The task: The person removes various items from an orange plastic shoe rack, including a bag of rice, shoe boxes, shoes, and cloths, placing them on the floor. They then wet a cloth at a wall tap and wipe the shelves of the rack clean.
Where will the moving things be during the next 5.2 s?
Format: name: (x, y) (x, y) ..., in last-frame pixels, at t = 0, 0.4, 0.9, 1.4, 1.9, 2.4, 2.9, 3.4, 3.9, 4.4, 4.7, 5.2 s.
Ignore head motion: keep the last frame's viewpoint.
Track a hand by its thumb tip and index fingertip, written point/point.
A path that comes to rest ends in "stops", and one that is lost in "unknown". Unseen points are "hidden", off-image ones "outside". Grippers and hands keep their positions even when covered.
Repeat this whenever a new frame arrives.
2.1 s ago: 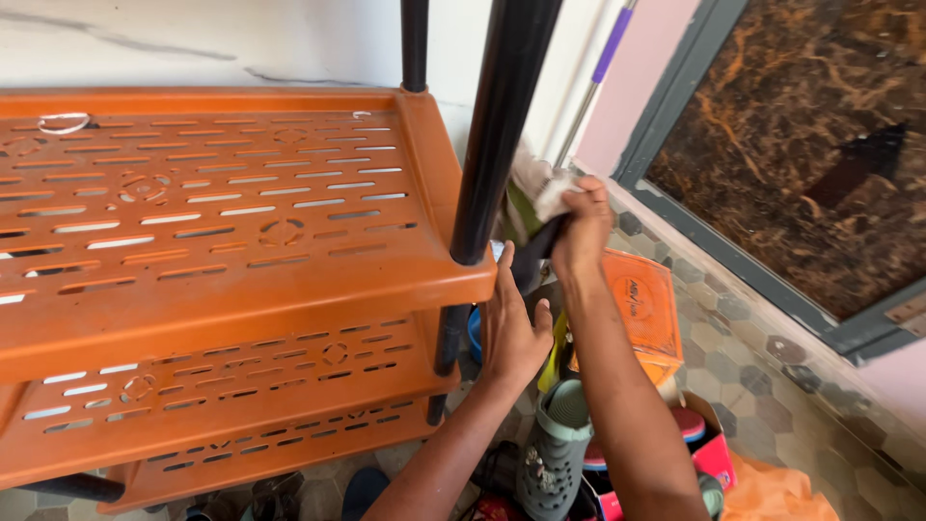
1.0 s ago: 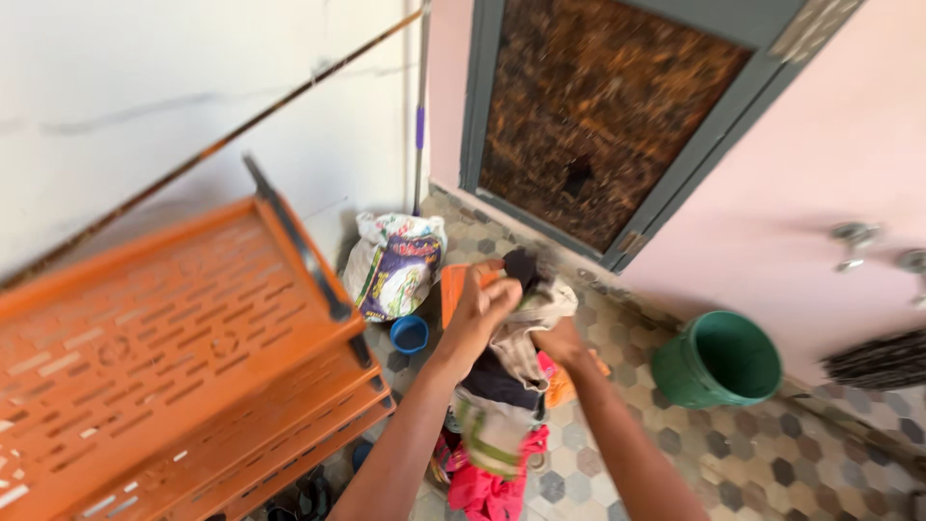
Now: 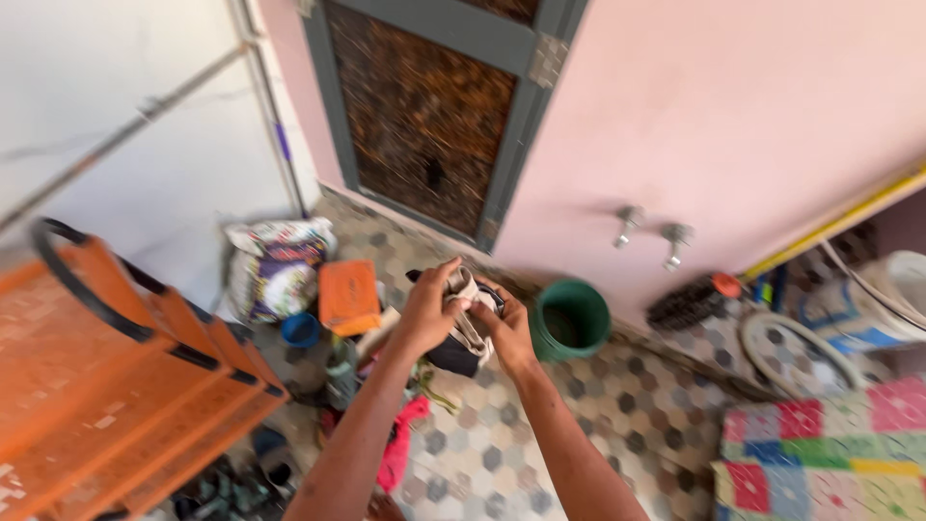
beige and black printed cloth: (463, 326) (550, 339) (601, 319) (600, 284) (581, 282) (583, 306) (599, 303) (591, 304) (594, 294) (609, 281) (613, 276) (626, 269)
chrome tap with lever: (628, 223) (628, 223) (628, 223) (610, 207) (602, 216) (600, 211) (603, 214) (598, 215) stops
left hand: (465, 299)/(461, 258) (556, 287)/(542, 287) (595, 236)/(602, 231) (619, 198)/(631, 197) (618, 207)/(624, 199) (628, 205)/(626, 199) (637, 207)/(633, 196) (622, 207)/(627, 207) (619, 215)/(630, 218) (602, 233)/(607, 228) (608, 248)/(608, 235) (616, 235)/(620, 230)
right hand: (473, 306)/(475, 280) (557, 305)/(565, 285) (603, 276)/(607, 275) (597, 254)/(595, 244) (577, 247)/(577, 248) (582, 257)/(577, 263) (587, 250)/(577, 253) (581, 264)/(580, 265) (602, 247)/(592, 264) (601, 237)/(598, 256) (622, 225)/(603, 226) (620, 208)/(615, 233)

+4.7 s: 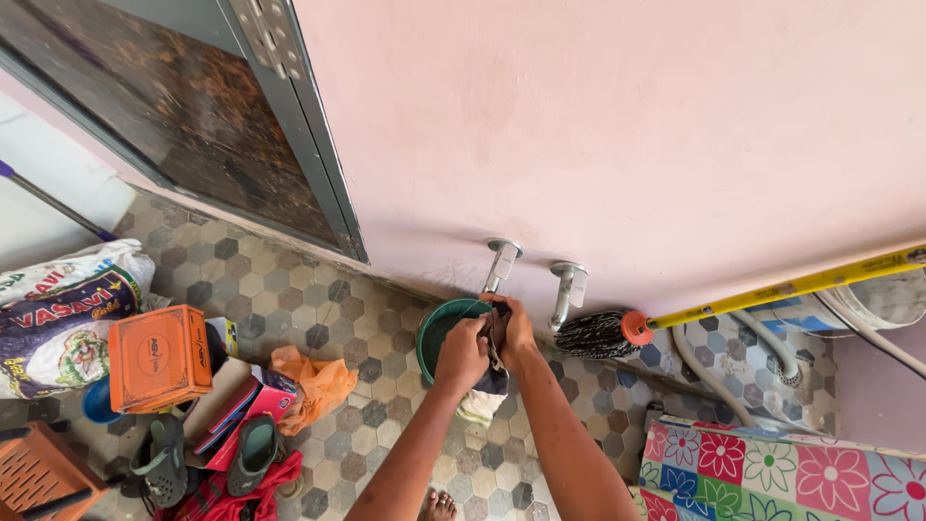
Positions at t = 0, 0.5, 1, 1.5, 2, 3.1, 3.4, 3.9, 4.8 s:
beige and black printed cloth: (489, 373) (496, 379) (499, 381) (503, 338) (415, 371) outside outside outside outside
left hand: (482, 337)/(486, 316) (482, 335)/(485, 331) (478, 341)/(486, 334) (495, 358)/(485, 330) (417, 399)/(393, 362) outside outside outside outside
right hand: (510, 296)/(486, 296) (501, 283)/(495, 315) (505, 290)/(497, 317) (527, 318)/(516, 301) (450, 367)/(440, 328) outside outside outside outside

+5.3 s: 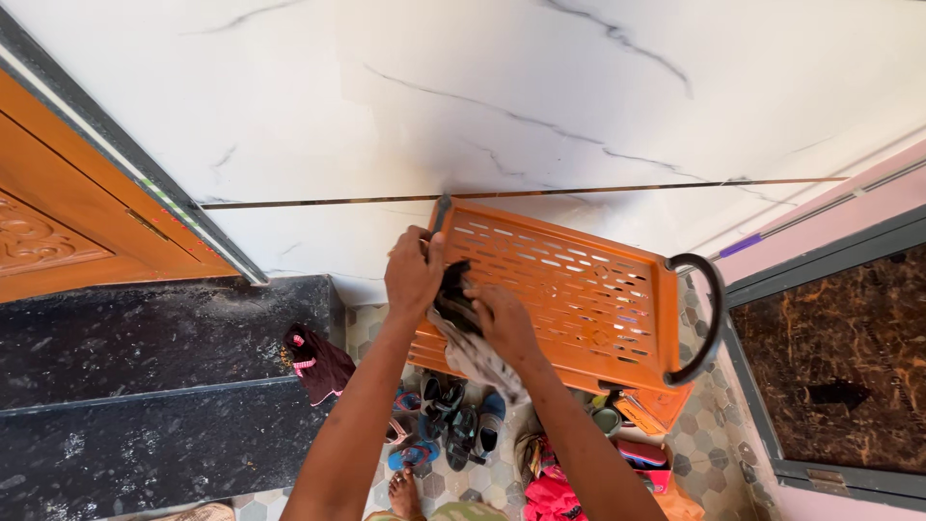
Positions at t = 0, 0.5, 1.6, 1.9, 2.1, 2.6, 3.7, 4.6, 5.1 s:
beige and black printed cloth: (469, 336) (453, 336) (494, 338) (489, 326) (458, 342) (471, 324) (472, 333) (472, 320) (518, 340)
left hand: (438, 235)/(427, 239) (444, 238)/(433, 246) (440, 235)/(430, 248) (442, 240)/(432, 250) (444, 245)/(432, 256) (442, 243)/(430, 256) (448, 244)/(436, 255) (441, 245)/(430, 258) (434, 246)/(425, 261)
right hand: (471, 304)/(465, 292) (447, 301)/(441, 274) (441, 333)/(438, 305) (447, 304)/(454, 273) (444, 264)/(456, 232) (487, 262)/(495, 238) (444, 256)/(461, 228) (483, 244)/(500, 209) (577, 280)/(608, 259)

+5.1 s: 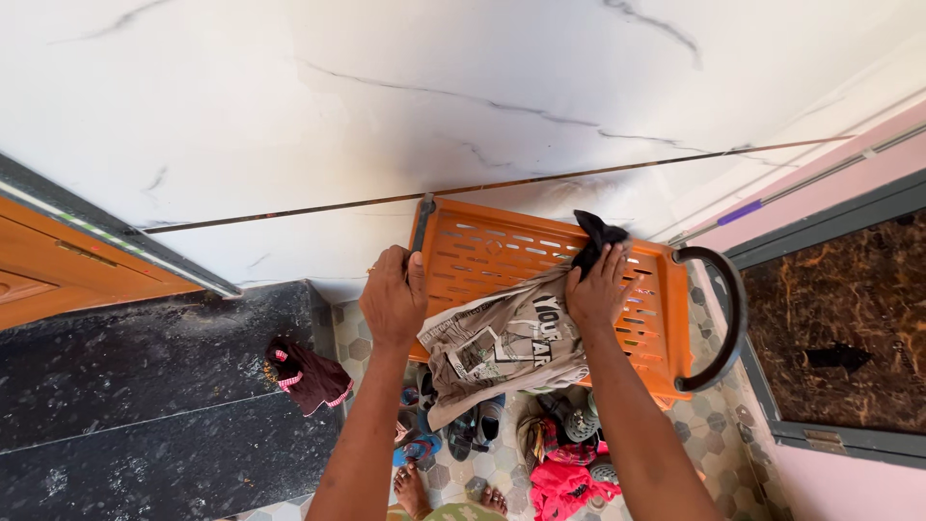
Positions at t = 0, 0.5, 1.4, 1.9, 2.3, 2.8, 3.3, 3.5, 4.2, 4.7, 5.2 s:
beige and black printed cloth: (514, 333) (483, 332) (470, 332) (473, 341) (457, 323) (455, 343) (461, 358) (460, 358) (472, 315) (520, 344) (526, 327)
left hand: (417, 251)/(409, 267) (422, 250)/(410, 265) (431, 258)/(417, 269) (426, 255)/(414, 269) (400, 259)/(410, 266) (359, 264)/(375, 260) (437, 232)/(421, 230) (438, 225)/(411, 214) (421, 220)/(413, 220) (430, 230)/(413, 208) (428, 239)/(408, 210)
right hand: (576, 268)/(608, 243) (491, 245)/(518, 225) (434, 214)/(441, 190) (443, 248)/(447, 236) (434, 194)/(429, 184) (417, 259)/(410, 242) (414, 277)/(410, 259) (413, 278)/(410, 260) (414, 346)/(397, 329) (482, 337)/(480, 324) (440, 286)/(434, 245)

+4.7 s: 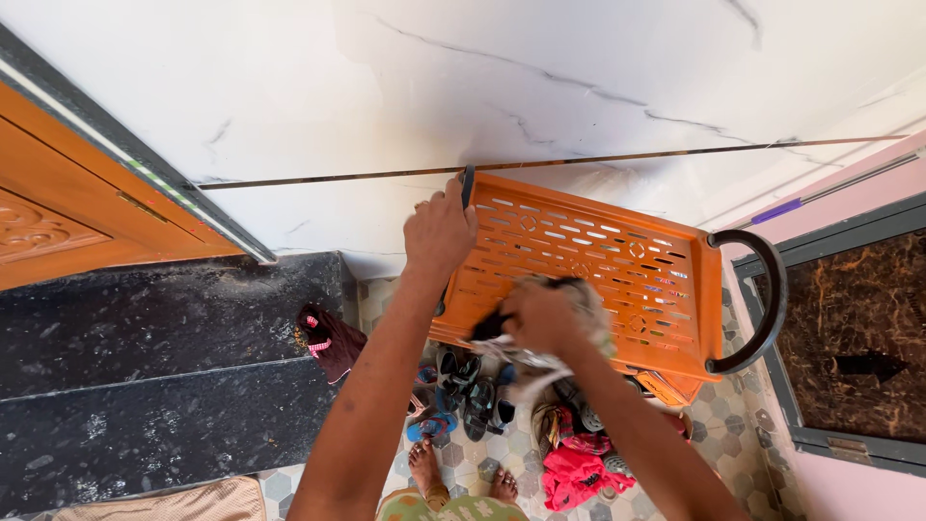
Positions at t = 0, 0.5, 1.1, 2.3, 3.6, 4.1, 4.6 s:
beige and black printed cloth: (547, 330) (554, 313) (566, 315) (592, 344) (582, 341) (591, 350) (597, 350)
left hand: (470, 209)/(454, 186) (468, 216)/(451, 187) (465, 216)/(450, 216) (462, 219)/(450, 201) (524, 330)/(539, 276) stops
right hand: (510, 320)/(508, 308) (471, 267)/(469, 226) (505, 242)/(520, 210) (577, 290)/(592, 266) (599, 246)/(628, 221) (634, 265)/(664, 241) (639, 286)/(657, 261)

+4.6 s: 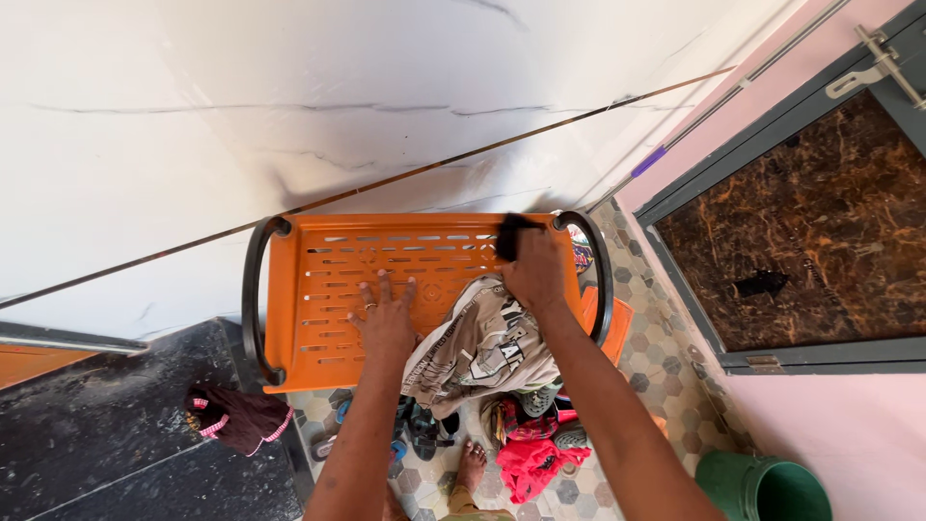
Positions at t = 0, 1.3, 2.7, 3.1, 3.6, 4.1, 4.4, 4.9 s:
beige and black printed cloth: (486, 336) (503, 355) (519, 347) (522, 348) (536, 341) (518, 372) (547, 360) (541, 328)
left hand: (414, 337)/(413, 279) (422, 338)/(414, 279) (426, 341)/(415, 283) (425, 341)/(415, 282) (425, 340)/(416, 281) (423, 335)/(412, 280) (466, 325)/(468, 277) (485, 348)/(498, 290)
right hand: (511, 263)/(523, 234) (523, 337)/(554, 310) (552, 248)/(572, 235) (527, 261)/(559, 233) (525, 299)/(566, 279) (540, 361)/(542, 340) (590, 314)/(595, 292) (582, 171)/(575, 164)

